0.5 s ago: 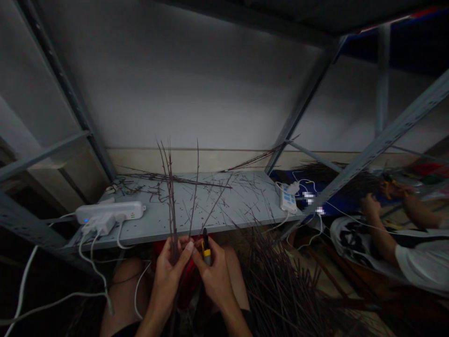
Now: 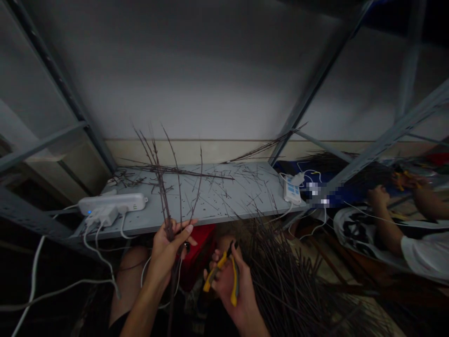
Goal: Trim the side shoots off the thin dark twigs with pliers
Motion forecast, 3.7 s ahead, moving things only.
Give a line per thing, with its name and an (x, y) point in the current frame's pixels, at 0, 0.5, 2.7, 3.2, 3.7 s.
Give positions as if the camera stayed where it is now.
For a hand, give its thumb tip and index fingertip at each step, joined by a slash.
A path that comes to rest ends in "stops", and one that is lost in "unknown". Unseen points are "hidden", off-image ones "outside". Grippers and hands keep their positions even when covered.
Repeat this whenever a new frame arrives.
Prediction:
bunch of thin dark twigs: (169, 227) (177, 218) hidden (150, 197) (204, 199)
yellow-handled cutting pliers: (226, 265) (235, 228) (247, 166) (210, 178) (222, 238)
left hand: (192, 228)/(177, 231) (196, 229)/(191, 218) unknown
right hand: (232, 247)/(218, 254) (225, 222)/(221, 217) (238, 171)/(236, 171) (198, 176)/(201, 191) (212, 241)/(215, 230)

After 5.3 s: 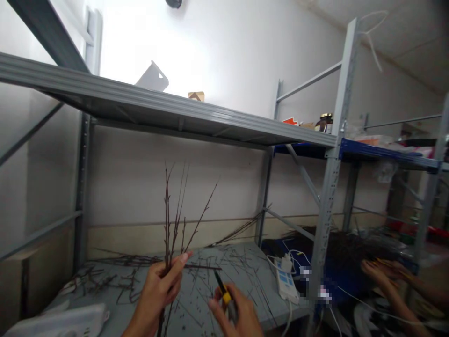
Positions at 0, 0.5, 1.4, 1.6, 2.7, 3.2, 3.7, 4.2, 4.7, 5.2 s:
bunch of thin dark twigs: (168, 262) (167, 272) (161, 278) (158, 282) (136, 291) (166, 295) outside outside outside outside
yellow-handled cutting pliers: hidden (228, 220) (225, 221) (222, 221) (204, 265) (206, 332) outside outside outside outside
left hand: (186, 257)/(192, 257) (184, 274)/(191, 277) (177, 279)/(184, 279) (174, 279)/(181, 279) (150, 277)/(161, 278) (173, 281)/(176, 275) (178, 281)/(178, 277) (172, 272)/(173, 269) outside (173, 329)/(165, 330)

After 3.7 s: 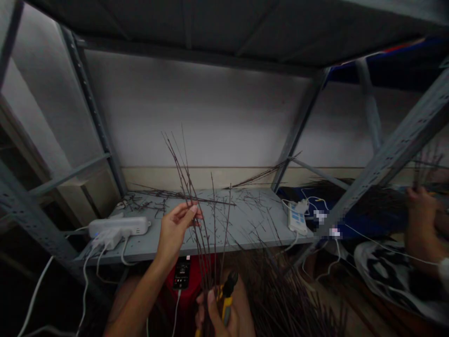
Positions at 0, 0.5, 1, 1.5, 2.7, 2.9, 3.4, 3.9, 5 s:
bunch of thin dark twigs: (203, 248) (207, 265) (209, 247) (206, 248) (191, 246) (188, 247) (188, 250) (191, 251) (194, 266)
yellow-handled cutting pliers: (226, 300) (227, 303) (226, 266) (221, 263) (214, 266) (208, 260) (205, 258) (215, 253) (221, 257)
left hand: (196, 208)/(197, 205) (190, 201)/(191, 199) (207, 246)/(205, 247) (195, 238)/(189, 238) (196, 255)/(184, 251) (195, 258)/(184, 252) (192, 258)/(191, 247) (196, 255)/(196, 246) (202, 265)/(199, 257)
right hand: (209, 291)/(202, 302) (215, 288)/(216, 284) (207, 262)/(210, 256) (207, 261)/(210, 256) (202, 267)/(206, 258) (200, 259)/(201, 254) (199, 258)/(202, 255) (203, 256)/(208, 254) (225, 263)/(219, 251)

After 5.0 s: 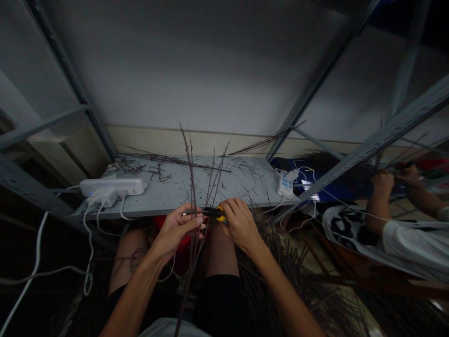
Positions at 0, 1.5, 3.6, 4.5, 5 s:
bunch of thin dark twigs: (196, 220) (190, 185) (187, 184) (175, 184) (168, 183)
yellow-handled cutting pliers: (219, 213) (226, 154) (223, 215) (218, 106) (241, 138)
left hand: (204, 219)/(200, 213) (205, 194)/(202, 197) (198, 179)/(199, 180) unknown
right hand: (223, 218)/(218, 208) (212, 153)/(213, 159) (217, 197)/(215, 198) (206, 117)/(209, 119) (226, 139)/(230, 139)

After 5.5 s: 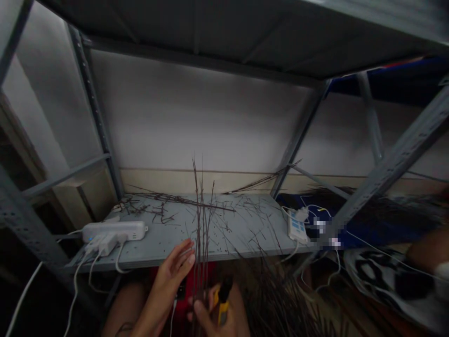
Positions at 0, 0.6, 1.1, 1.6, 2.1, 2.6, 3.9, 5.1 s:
bunch of thin dark twigs: (185, 243) (206, 258) (202, 248) (204, 241) (200, 239) (193, 232) (188, 226) (189, 220)
yellow-handled cutting pliers: (237, 213) (231, 269) (226, 259) (230, 257) (228, 275) (224, 277) (234, 218) (223, 192)
left hand: (193, 257)/(192, 243) (201, 248)/(201, 245) (195, 230)/(195, 231) (199, 223)/(200, 224) (198, 231)/(197, 221) (193, 221)/(195, 220) (195, 224)/(200, 226) (198, 216)/(200, 219)

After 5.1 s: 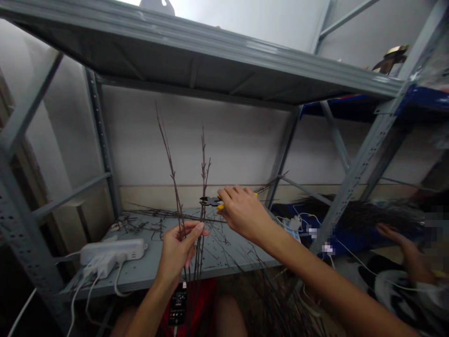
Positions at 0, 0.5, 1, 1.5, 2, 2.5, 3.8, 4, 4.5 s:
bunch of thin dark twigs: (193, 229) (193, 237) (201, 261) (205, 275) (204, 275) (203, 269) (193, 244) (188, 240) (195, 241)
yellow-handled cutting pliers: (220, 203) (232, 216) (219, 281) (222, 294) (221, 305) (218, 305) (220, 226) (217, 227) (218, 205)
left hand: (201, 225)/(202, 229) (194, 222)/(197, 223) (193, 229)/(194, 228) (204, 265)/(203, 257) (207, 268)/(205, 263) (205, 257)/(204, 255) (203, 242)/(202, 239) (201, 242)/(200, 240) (203, 244)/(204, 242)
right hand: (222, 208)/(220, 200) (217, 225)/(220, 218) (202, 284)/(207, 274) (203, 291)/(209, 288) (205, 298)/(210, 293) (204, 304)/(209, 298) (226, 227)/(222, 224) (224, 225)/(221, 226) (205, 212)/(207, 210)

